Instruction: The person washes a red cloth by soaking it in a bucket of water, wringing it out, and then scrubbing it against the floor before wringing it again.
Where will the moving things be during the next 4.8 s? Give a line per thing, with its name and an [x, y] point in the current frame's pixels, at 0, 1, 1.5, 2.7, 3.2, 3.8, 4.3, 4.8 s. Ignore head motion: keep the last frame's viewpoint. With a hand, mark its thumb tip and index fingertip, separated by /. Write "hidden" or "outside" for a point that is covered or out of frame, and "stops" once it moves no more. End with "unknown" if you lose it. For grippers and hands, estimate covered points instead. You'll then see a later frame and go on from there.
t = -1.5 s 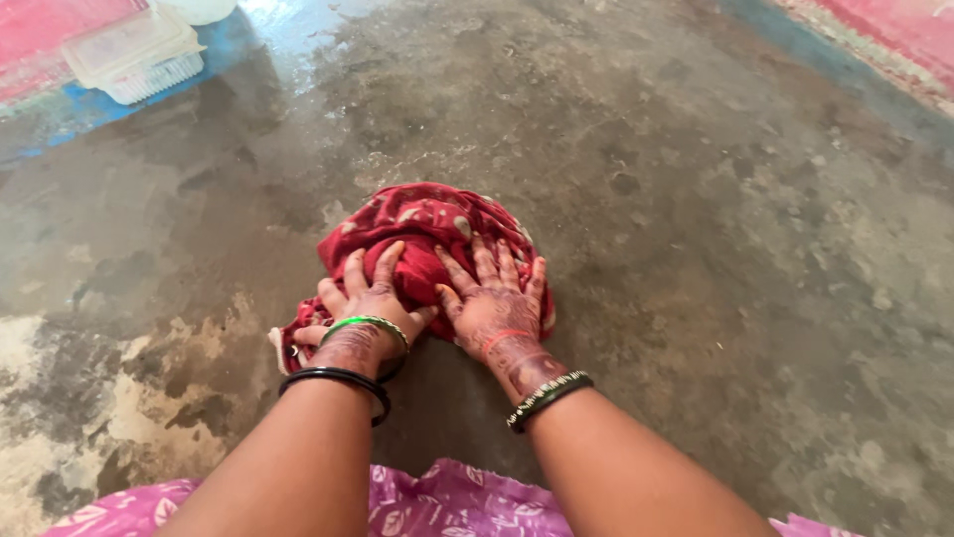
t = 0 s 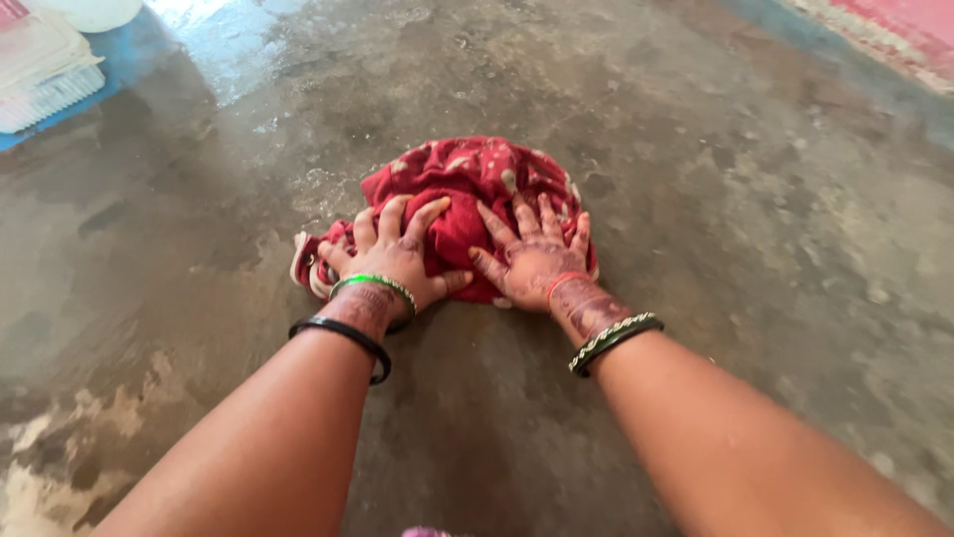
red patterned cloth: [459, 221] [471, 216] [480, 147] [508, 258] [513, 177] [511, 181] [507, 248] [517, 190]
left hand: [467, 283]/[440, 197] [483, 278]/[458, 191] [492, 204]/[464, 120] [513, 328]/[492, 238] [525, 232]/[503, 150] [518, 242]/[495, 163] [515, 305]/[489, 227] [525, 246]/[503, 166]
right hand: [474, 258]/[484, 205] [484, 252]/[497, 199] [489, 178]/[506, 132] [514, 296]/[532, 239] [522, 209]/[538, 160] [521, 213]/[533, 168] [520, 277]/[531, 231] [529, 221]/[542, 177]

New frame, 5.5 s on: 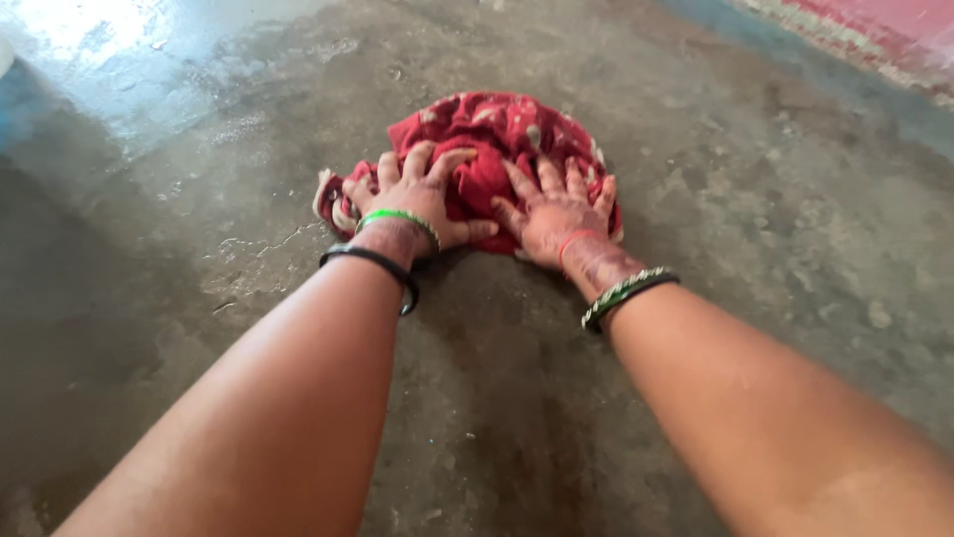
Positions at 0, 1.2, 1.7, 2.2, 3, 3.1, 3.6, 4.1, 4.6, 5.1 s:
red patterned cloth: [483, 173] [490, 253] [471, 153] [480, 210] [481, 273] [472, 249] [447, 169] [454, 242] [454, 275] [449, 186]
left hand: [493, 236]/[465, 148] [497, 324]/[473, 233] [486, 213]/[457, 129] [489, 276]/[463, 191] [490, 336]/[463, 252] [483, 315]/[458, 230] [462, 229]/[434, 149] [464, 305]/[435, 225] [463, 343]/[436, 259] [459, 245]/[431, 164]
right hand: [495, 209]/[510, 161] [497, 290]/[511, 237] [481, 183]/[499, 140] [494, 246]/[507, 199] [491, 312]/[506, 260] [485, 286]/[499, 236] [459, 199]/[477, 156] [467, 276]/[480, 229] [467, 312]/[481, 261] [458, 216]/[476, 171]

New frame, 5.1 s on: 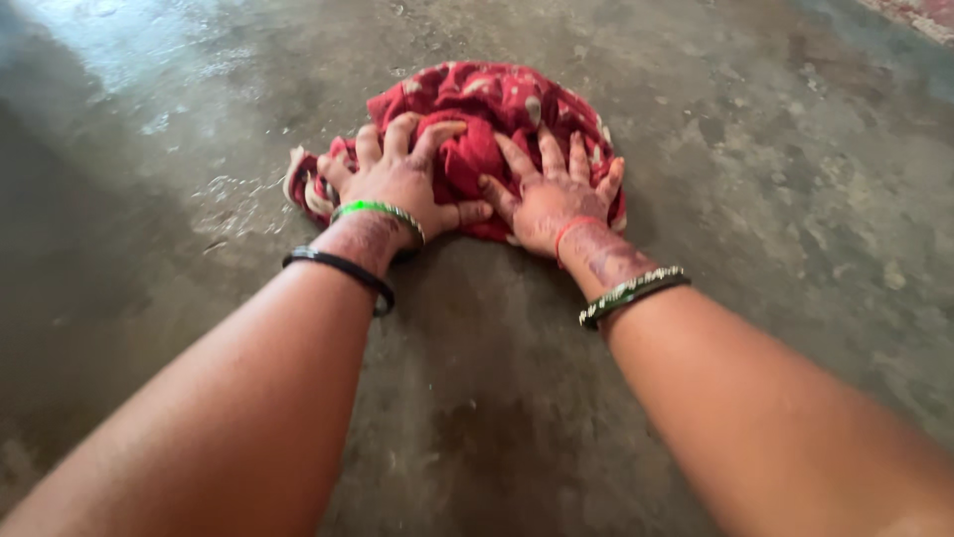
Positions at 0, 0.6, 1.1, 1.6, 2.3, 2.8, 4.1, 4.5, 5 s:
red patterned cloth: [474, 151] [486, 146] [485, 272] [476, 235] [463, 111] [478, 258] [465, 111] [495, 213] [510, 310]
left hand: [486, 219]/[454, 124] [496, 221]/[465, 126] [492, 350]/[462, 256] [488, 308]/[460, 211] [474, 191]/[445, 95] [487, 336]/[462, 238] [479, 181]/[448, 89] [502, 287]/[477, 195] [510, 389]/[493, 289]
right hand: [484, 187]/[504, 135] [497, 187]/[515, 135] [495, 315]/[508, 256] [487, 275]/[505, 220] [471, 151]/[493, 99] [487, 300]/[506, 243] [474, 145]/[495, 98] [505, 253]/[523, 202] [513, 351]/[537, 297]

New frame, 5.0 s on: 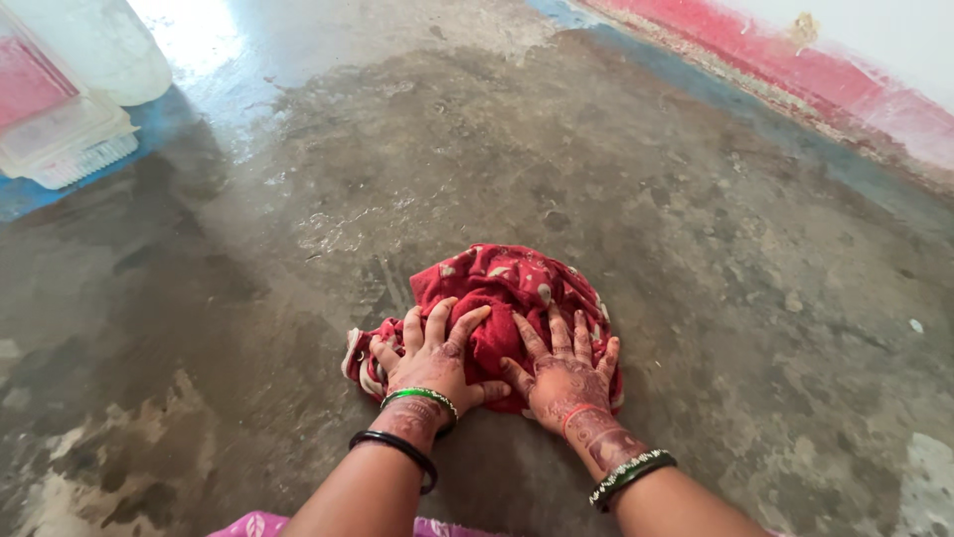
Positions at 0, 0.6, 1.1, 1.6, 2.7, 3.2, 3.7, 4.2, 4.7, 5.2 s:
red patterned cloth: [498, 327] [461, 196] [459, 163] [485, 271] [465, 164] [468, 221] [458, 305] [428, 202] [432, 167] [462, 285]
left hand: [506, 397]/[483, 307] [471, 253]/[447, 178] [470, 217]/[444, 145] [492, 332]/[467, 252] [479, 217]/[453, 141] [478, 281]/[454, 205] [466, 374]/[442, 286] [440, 259]/[413, 180] [443, 220]/[416, 146] [473, 348]/[447, 267]
right hand: [503, 365]/[520, 315] [470, 228]/[485, 187] [468, 193]/[483, 156] [496, 305]/[512, 262] [473, 192]/[489, 154] [478, 254]/[493, 215] [465, 344]/[478, 295] [434, 233]/[447, 193] [441, 198]/[450, 162] [471, 321]/[481, 274]

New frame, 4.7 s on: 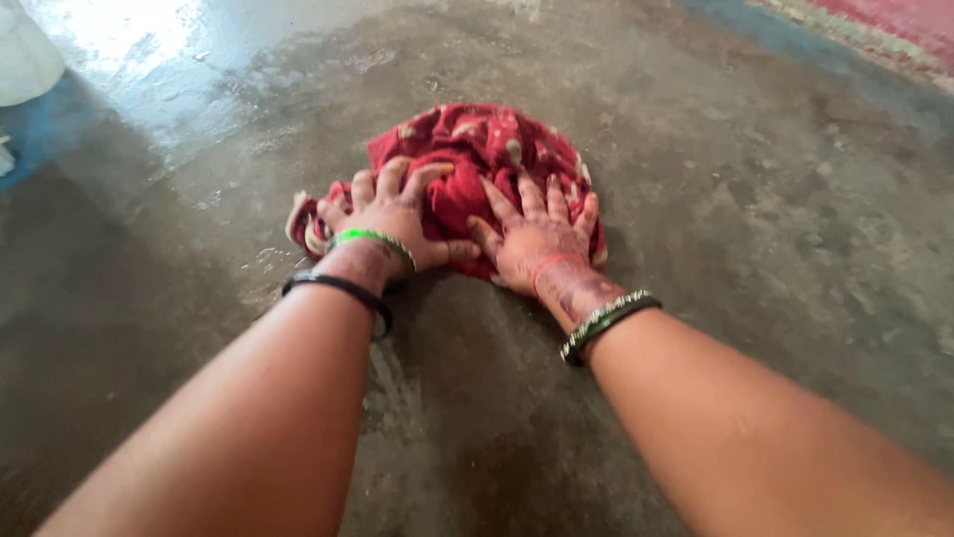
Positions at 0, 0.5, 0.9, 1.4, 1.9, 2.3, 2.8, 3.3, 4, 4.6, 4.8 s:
red patterned cloth: [464, 189] [494, 339] [510, 365] [506, 251] [515, 249] [523, 346] [519, 336] [517, 225] [518, 209] [484, 343] [476, 316]
left hand: [474, 258]/[445, 163] [503, 427]/[476, 319] [518, 458]/[493, 342] [515, 325]/[489, 224] [524, 329]/[497, 230] [530, 440]/[504, 331] [525, 425]/[505, 313] [525, 302]/[503, 197] [528, 287]/[501, 191] [497, 436]/[468, 327] [488, 401]/[462, 295]
right hand: [473, 228]/[488, 179] [503, 383]/[518, 321] [516, 411]/[536, 347] [514, 292]/[533, 237] [525, 288]/[543, 237] [531, 388]/[551, 330] [527, 376]/[546, 316] [522, 261]/[544, 209] [529, 246]/[550, 197] [497, 389]/[512, 329] [487, 360]/[506, 301]

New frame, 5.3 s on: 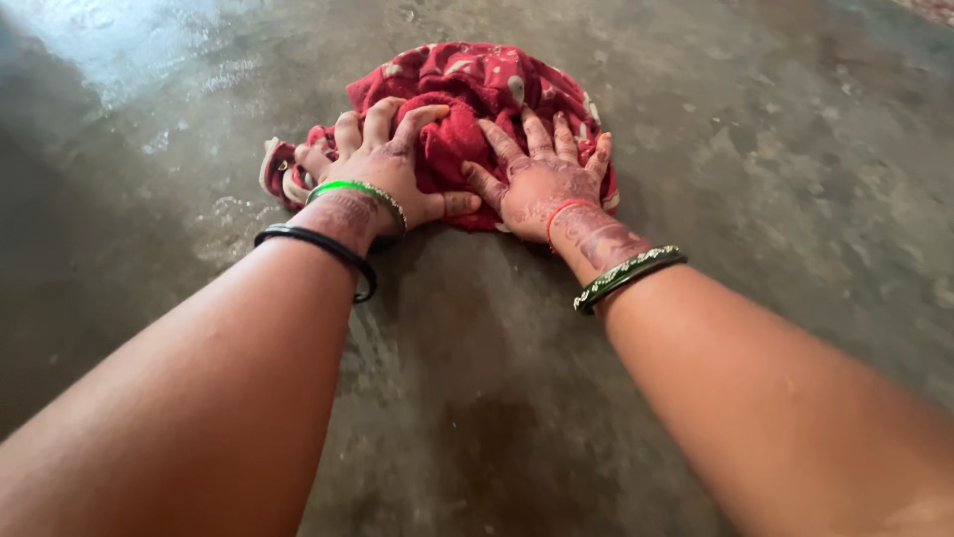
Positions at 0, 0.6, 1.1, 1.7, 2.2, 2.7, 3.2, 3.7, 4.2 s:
red patterned cloth: [456, 137] [475, 236] [479, 319] [444, 149] [463, 150] [515, 308] [539, 247] [526, 122] [554, 238]
left hand: [475, 213]/[438, 108] [488, 309]/[457, 216] [490, 405]/[461, 299] [460, 221]/[428, 122] [476, 226]/[443, 126] [520, 399]/[500, 286] [524, 330]/[526, 221] [531, 194]/[514, 88] [544, 316]/[542, 211]
right hand: [467, 173]/[487, 120] [493, 278]/[504, 224] [492, 365]/[508, 303] [453, 187]/[475, 137] [475, 193]/[494, 143] [522, 355]/[541, 295] [535, 291]/[566, 235] [524, 159]/[556, 112] [552, 279]/[585, 230]

